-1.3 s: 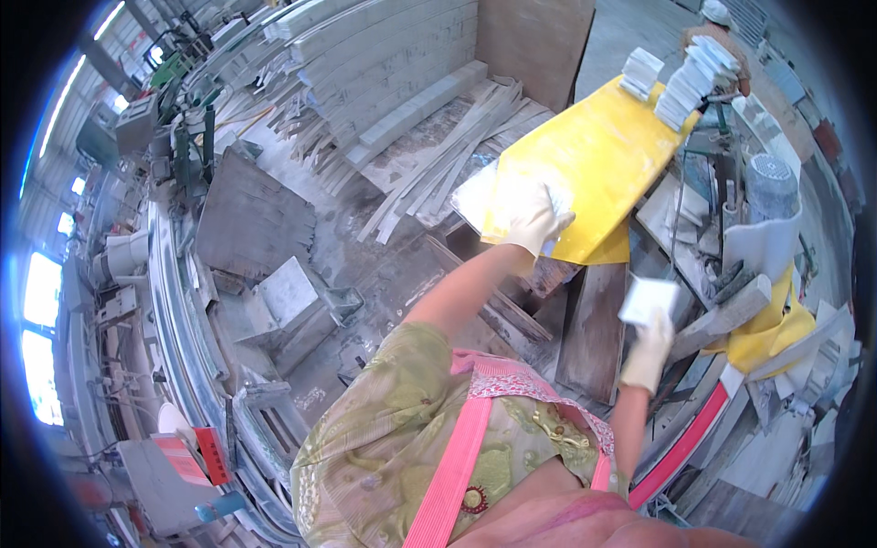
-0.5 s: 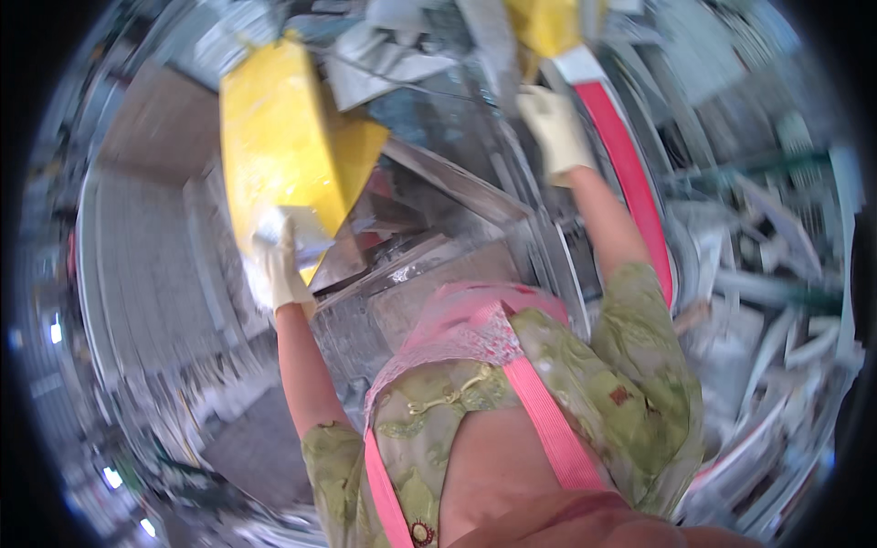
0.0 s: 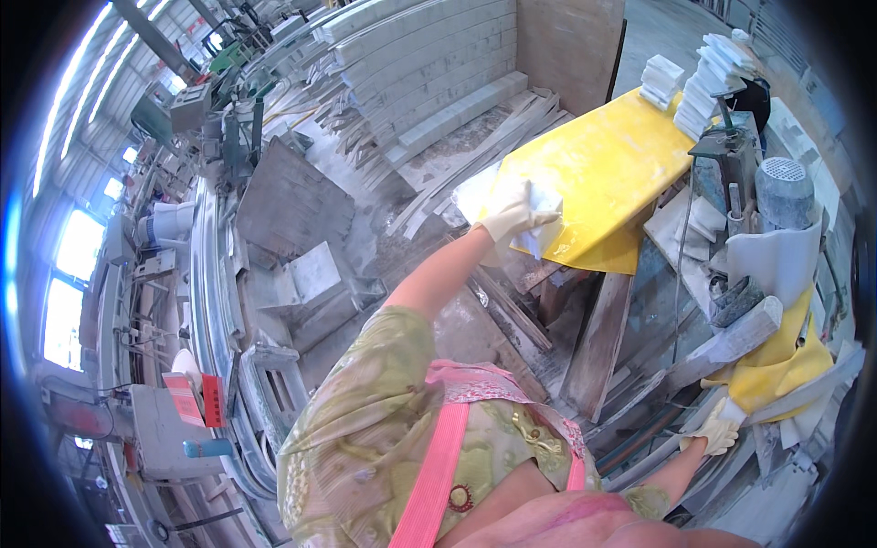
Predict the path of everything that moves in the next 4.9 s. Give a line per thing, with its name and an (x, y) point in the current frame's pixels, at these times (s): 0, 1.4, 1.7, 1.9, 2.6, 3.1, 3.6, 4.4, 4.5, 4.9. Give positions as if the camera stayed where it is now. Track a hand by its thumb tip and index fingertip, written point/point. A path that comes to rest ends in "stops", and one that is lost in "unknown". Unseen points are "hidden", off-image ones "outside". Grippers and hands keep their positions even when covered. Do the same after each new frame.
stack of white marble tiles: (539, 219) (548, 217) (545, 214) (547, 217) (538, 220) (540, 212) (519, 210) (506, 134) (511, 117) (572, 72)
white square marble tile: (729, 414) hidden (625, 299) (575, 239) hidden hidden hidden hidden hidden hidden
left hand: (549, 219)/(527, 185) (562, 222)/(537, 190) (562, 224)/(541, 203) (564, 218)/(540, 197) (551, 214)/(520, 211) (552, 228)/(520, 217) (520, 201)/(527, 209) (497, 119)/(513, 140) (501, 103)/(514, 124) (568, 57)/(580, 70)
right hand: (724, 401)/(731, 427) (697, 467)/(695, 467) (623, 320)/(634, 306) (578, 232)/(579, 235) (528, 250)/(563, 230) (528, 250)/(549, 239) (566, 231)/(578, 225) (557, 212)/(572, 204) (555, 184)/(571, 176) (571, 158)/(594, 154)

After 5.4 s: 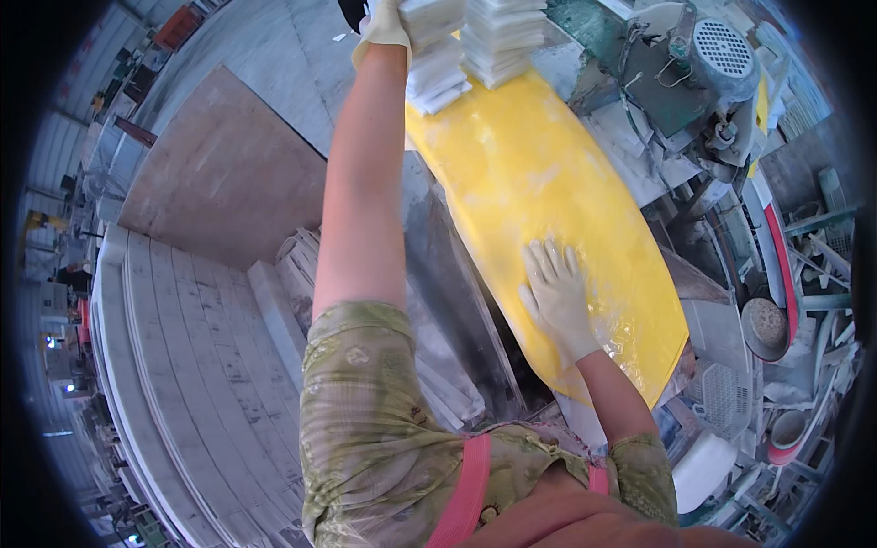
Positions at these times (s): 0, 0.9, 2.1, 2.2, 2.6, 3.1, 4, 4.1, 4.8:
stack of white marble tiles: (429, 16) (435, 21) (448, 32) (451, 30) (445, 27) (415, 40) (426, 36) (426, 38) (420, 44)
left hand: outside/(401, 10) (402, 7)/(388, 28) (450, 43)/(419, 5) (447, 39)/(419, 5) (436, 12)/(402, 9) (382, 14)/(357, 6) (437, 52)/(391, 36) (419, 35)/(422, 24) (474, 287)/(479, 271)

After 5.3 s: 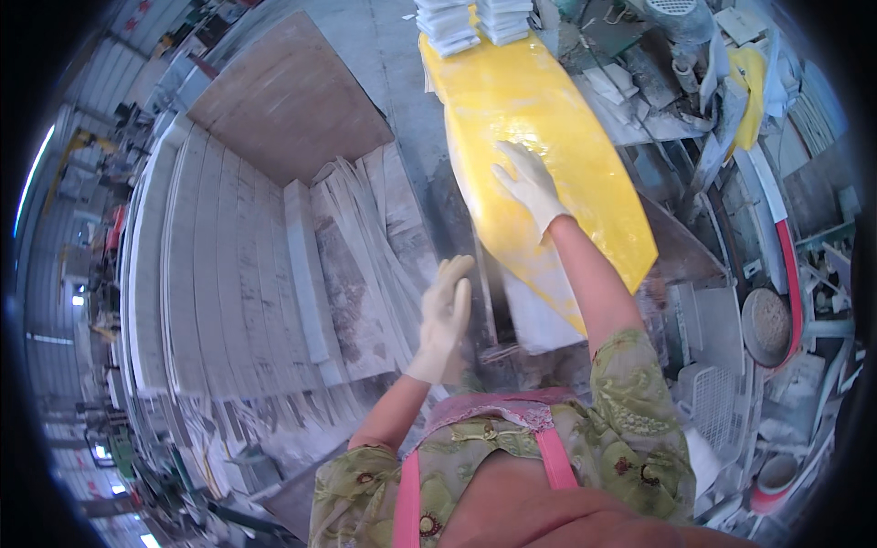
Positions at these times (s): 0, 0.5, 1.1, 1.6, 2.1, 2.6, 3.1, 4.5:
left hand: (463, 284)/(467, 261) (628, 299)/(625, 271) (646, 278)/(636, 251) (600, 234)/(572, 227) (605, 235)/(584, 246) stops
right hand: (495, 170)/(501, 144) (727, 344)/(733, 334) (759, 345)/(761, 335) (777, 249)/(778, 238) (770, 253)/(773, 243) (768, 254)/(772, 246) (766, 258)/(772, 248) (769, 270)/(775, 260)

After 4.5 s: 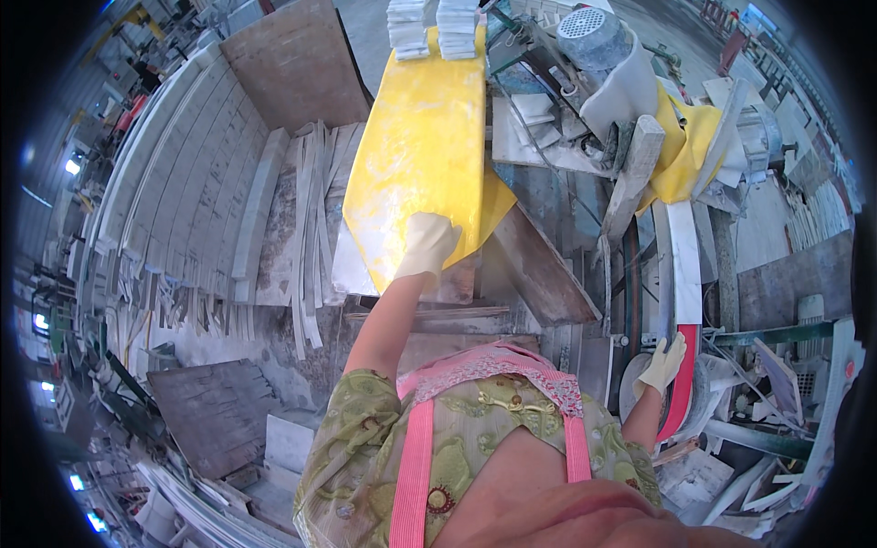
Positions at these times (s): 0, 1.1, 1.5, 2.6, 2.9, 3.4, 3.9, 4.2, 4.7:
stack of white marble tiles: (689, 310) (689, 310) (689, 310) (689, 310) (689, 310) (689, 310) (726, 340) (738, 328) (724, 298)
left hand: (458, 228)/(439, 234) (458, 226)/(437, 236) (458, 226)/(437, 236) (460, 228)/(437, 236) (454, 226)/(438, 234) (447, 222)/(424, 225) (438, 221)/(415, 221) (437, 222)/(413, 224) (438, 229)/(415, 230)
right hand: (665, 339)/(679, 333) (664, 349)/(679, 343) (664, 353)/(679, 346) (664, 362)/(679, 356) (664, 363)/(678, 357) (658, 368)/(674, 362) (670, 346)/(691, 325) (679, 338)/(696, 316) (681, 314)/(688, 292)

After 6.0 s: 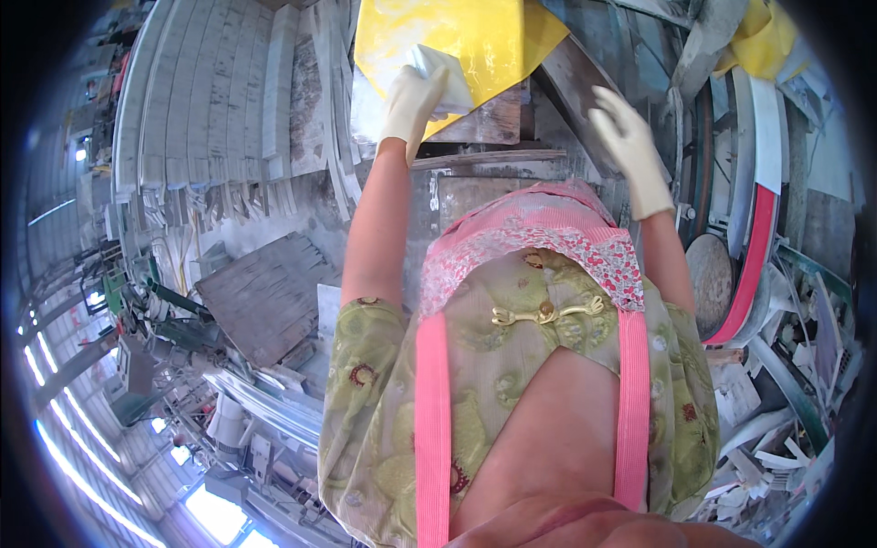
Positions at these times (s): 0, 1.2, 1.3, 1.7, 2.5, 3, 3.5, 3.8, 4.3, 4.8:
stack of white marble tiles: (441, 81) (428, 81) (428, 80) (527, 68) (541, 76) (421, 54) (423, 57) (425, 58) (411, 61) (422, 59)
white square marble tile: hidden hidden hidden (776, 207) (776, 207) (768, 205) (765, 206) (768, 198) (773, 180) (772, 162)
left hand: (442, 67)/(423, 79) (426, 68)/(417, 79) (422, 67)/(417, 75) (506, 51)/(513, 58) (522, 56)/(528, 65) (427, 38)/(418, 45) (427, 41)/(414, 55) (430, 41)/(413, 53) (416, 42)/(405, 49) (434, 47)/(415, 58)
right hand: (592, 115)/(599, 91) (742, 206)/(758, 207) (744, 203)/(757, 204) (652, 105)/(625, 104) (633, 99)/(612, 98) (763, 209)/(761, 202) (748, 226)/(768, 199) (753, 201)/(766, 177) (758, 184)/(764, 160) (754, 170)/(770, 147)

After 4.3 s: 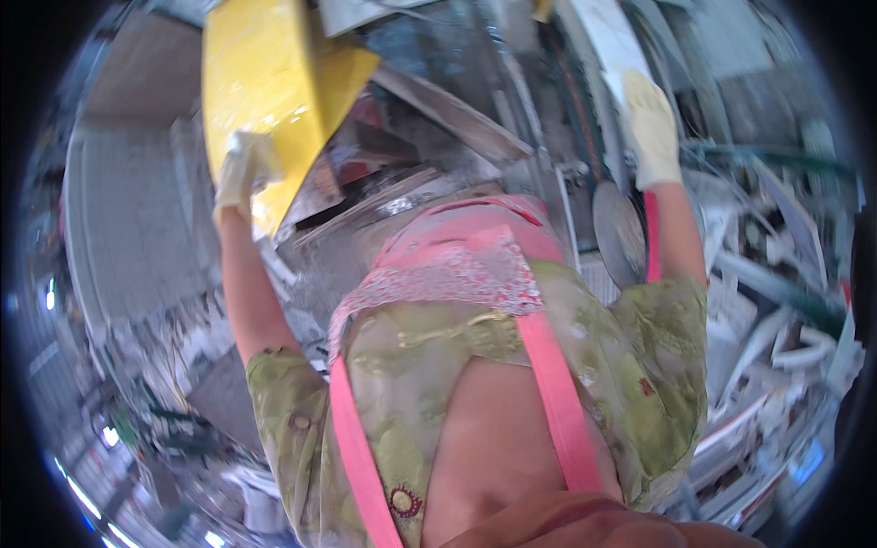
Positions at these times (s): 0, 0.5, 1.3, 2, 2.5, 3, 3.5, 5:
white square marble tile: (632, 90) (627, 71) (216, 163) hidden hidden hidden hidden hidden
white square marble tile: hidden hidden (617, 50) (617, 50) (613, 43) (612, 43) (618, 65) (628, 76)
left hand: (251, 142)/(251, 148) (260, 143)/(256, 156) (256, 128)/(274, 149) (258, 139)/(255, 149) (253, 150)/(240, 158) (255, 147)/(247, 155) (254, 140)/(247, 148) (254, 147)/(253, 144)
right hand: (632, 103)/(629, 74) (625, 91)/(632, 57) (258, 143)/(274, 126) (512, 40)/(507, 35) (564, 15)/(607, 5) (576, 19)/(610, 7) (595, 66)/(630, 51) (628, 80)/(634, 64)

